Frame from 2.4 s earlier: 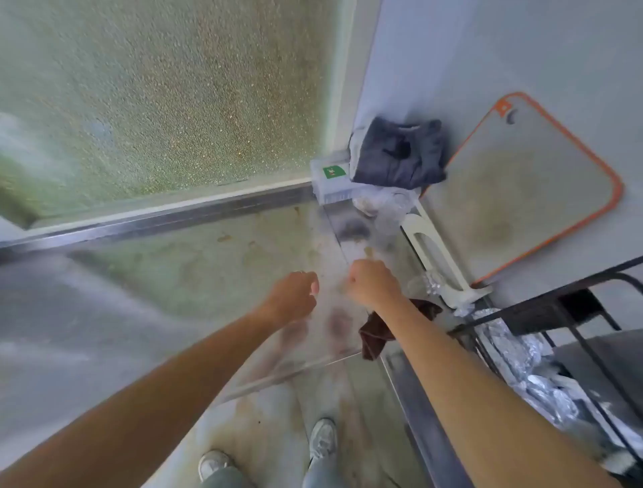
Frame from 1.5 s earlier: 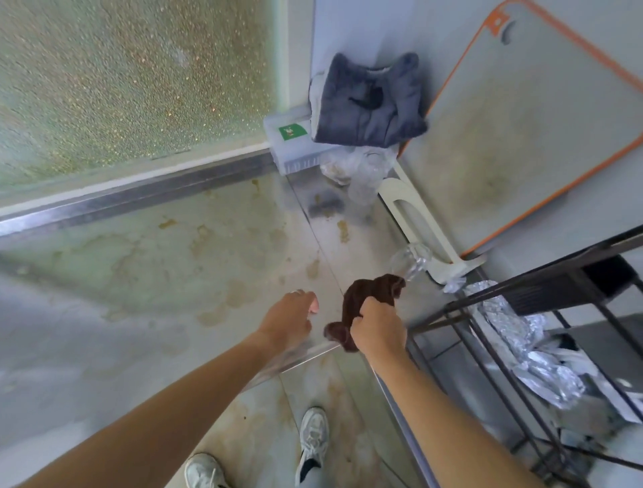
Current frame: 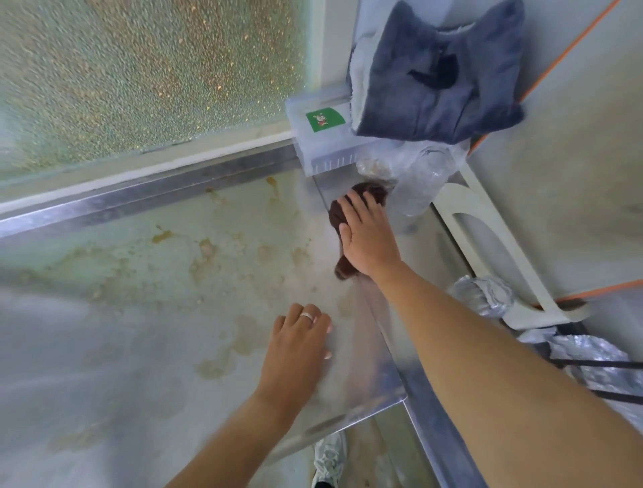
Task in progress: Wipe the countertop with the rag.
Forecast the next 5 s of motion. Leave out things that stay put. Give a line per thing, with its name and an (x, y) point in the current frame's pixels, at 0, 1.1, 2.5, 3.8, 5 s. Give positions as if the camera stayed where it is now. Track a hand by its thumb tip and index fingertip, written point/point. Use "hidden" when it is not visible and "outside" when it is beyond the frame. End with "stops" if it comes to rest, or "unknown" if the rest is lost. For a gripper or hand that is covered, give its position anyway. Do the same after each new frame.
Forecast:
dark brown rag: (352, 223) (336, 287) (276, 320) (290, 345) (203, 256)
left hand: (324, 370)/(325, 338) (295, 358)/(307, 343) (152, 265)/(158, 242) (185, 357)/(189, 311) (122, 325)/(133, 286)
right hand: (345, 224)/(345, 199) (322, 302)/(334, 270) (264, 349)/(268, 311) (278, 362)/(288, 324) (196, 267)/(205, 237)

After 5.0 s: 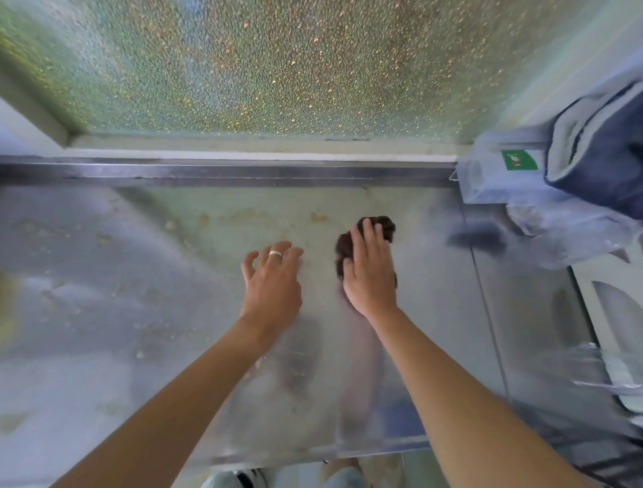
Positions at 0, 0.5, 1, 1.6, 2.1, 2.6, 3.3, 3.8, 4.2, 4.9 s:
dark brown rag: (364, 250) (354, 249) (360, 203) (383, 212) (252, 229) (337, 240) (237, 272) (345, 309) (235, 309) (334, 367)
left hand: (282, 288)/(296, 256) (277, 280)/(290, 253) (282, 272)/(293, 247) (275, 271)/(281, 243) (241, 254)/(248, 241) (228, 305)/(230, 281) (205, 321)/(213, 308) (227, 349)/(239, 329) (209, 345)/(221, 332) (221, 396)/(230, 367)
right hand: (351, 257)/(357, 230) (363, 255)/(359, 231) (351, 207)/(366, 184) (387, 225)/(390, 200) (245, 244)/(242, 222) (353, 255)/(346, 219) (243, 294)/(242, 261) (349, 329)/(358, 290) (223, 355)/(233, 316) (338, 390)/(344, 352)

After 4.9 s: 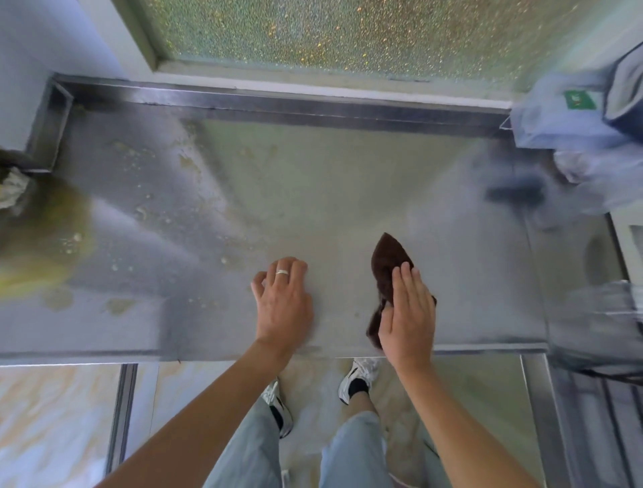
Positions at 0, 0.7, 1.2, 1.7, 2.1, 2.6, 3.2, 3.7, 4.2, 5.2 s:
dark brown rag: (392, 284) (376, 281) (349, 292) (322, 241) (321, 187) (384, 149) (357, 138) (285, 137) (253, 136) (209, 133)
left hand: (295, 300)/(301, 277) (285, 304)/(292, 278) (275, 308)/(285, 280) (261, 272)/(274, 242) (272, 239)/(281, 212) (324, 172)/(332, 154) (306, 154)/(315, 138) (242, 161)/(250, 141) (129, 143)/(134, 130) (77, 153)/(76, 124)
right hand: (396, 303)/(401, 272) (382, 293)/(386, 266) (345, 310)/(360, 281) (318, 256)/(331, 228) (318, 193)/(319, 166) (388, 149)/(389, 134) (360, 135)/(352, 120) (284, 133)/(278, 115) (255, 132)/(251, 113) (202, 133)/(203, 111)

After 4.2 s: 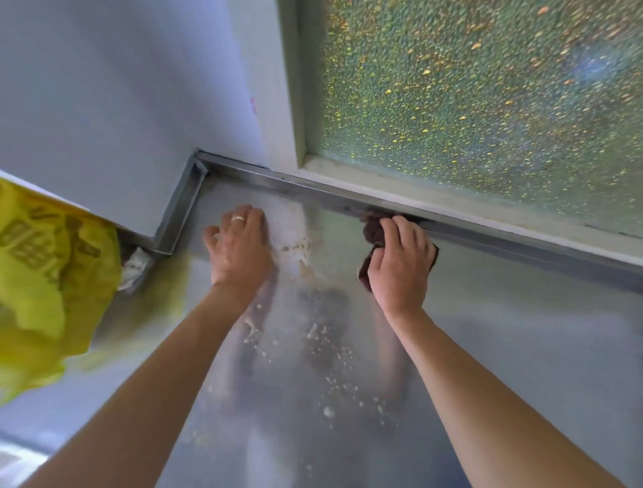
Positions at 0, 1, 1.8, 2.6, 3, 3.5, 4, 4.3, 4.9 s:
dark brown rag: (386, 252) (337, 240) (223, 254) (265, 234) (229, 213) (240, 224) (222, 212) (231, 210) (220, 216)
left hand: (253, 240)/(260, 222) (200, 245)/(205, 210) (181, 259)/(183, 213) (192, 265)/(186, 212) (180, 256)/(182, 208) (180, 261)/(182, 215) (175, 264)/(182, 208) stops
right hand: (390, 250)/(389, 224) (330, 239)/(336, 212) (217, 258)/(205, 237) (270, 227)/(277, 219) (214, 211)/(219, 182) (232, 214)/(244, 201) (207, 229)/(194, 207) (211, 219)/(219, 191) (207, 227)/(204, 203)

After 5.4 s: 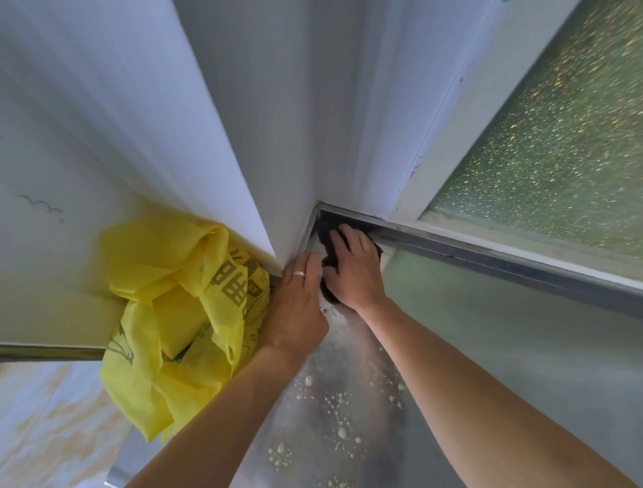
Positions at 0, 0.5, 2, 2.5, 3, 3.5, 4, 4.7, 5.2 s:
dark brown rag: (344, 258) (370, 261) (360, 255) (407, 272) (332, 281) (319, 313) (314, 361) (284, 375) (271, 446)
left hand: (314, 306)/(321, 255) (314, 300)/(318, 255) (319, 300)/(316, 253) (318, 300)/(310, 243) (299, 325)/(298, 274) (288, 347)/(285, 304) (267, 403)/(267, 343) (244, 413)/(245, 375) (226, 423)/(242, 393)
right hand: (332, 267)/(335, 237) (368, 274)/(376, 248) (355, 271)/(352, 241) (409, 281)/(404, 253) (323, 299)/(316, 267) (314, 335)/(299, 302) (320, 385)/(296, 355) (277, 393)/(267, 358) (247, 461)/(246, 425)

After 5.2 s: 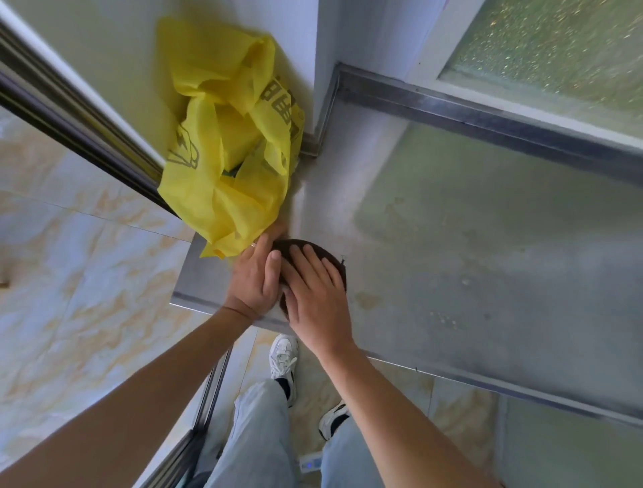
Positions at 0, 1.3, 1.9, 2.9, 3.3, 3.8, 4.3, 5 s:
dark brown rag: (309, 272) (322, 309) (325, 304) (412, 310) (528, 333) (489, 256) (382, 254) (402, 227)
left hand: (275, 243)/(279, 234) (261, 268)/(263, 264) (260, 276)/(261, 270) (346, 295)/(354, 287) (405, 293)/(408, 277) (362, 243)/(358, 236) (338, 238)/(345, 221) (354, 215)/(363, 204)
right hand: (291, 281)/(286, 258) (322, 324)/(303, 310) (317, 318)/(305, 293) (406, 320)/(395, 299) (553, 328)/(556, 307) (473, 255)/(491, 233) (382, 253)/(367, 240) (440, 218)/(447, 204)

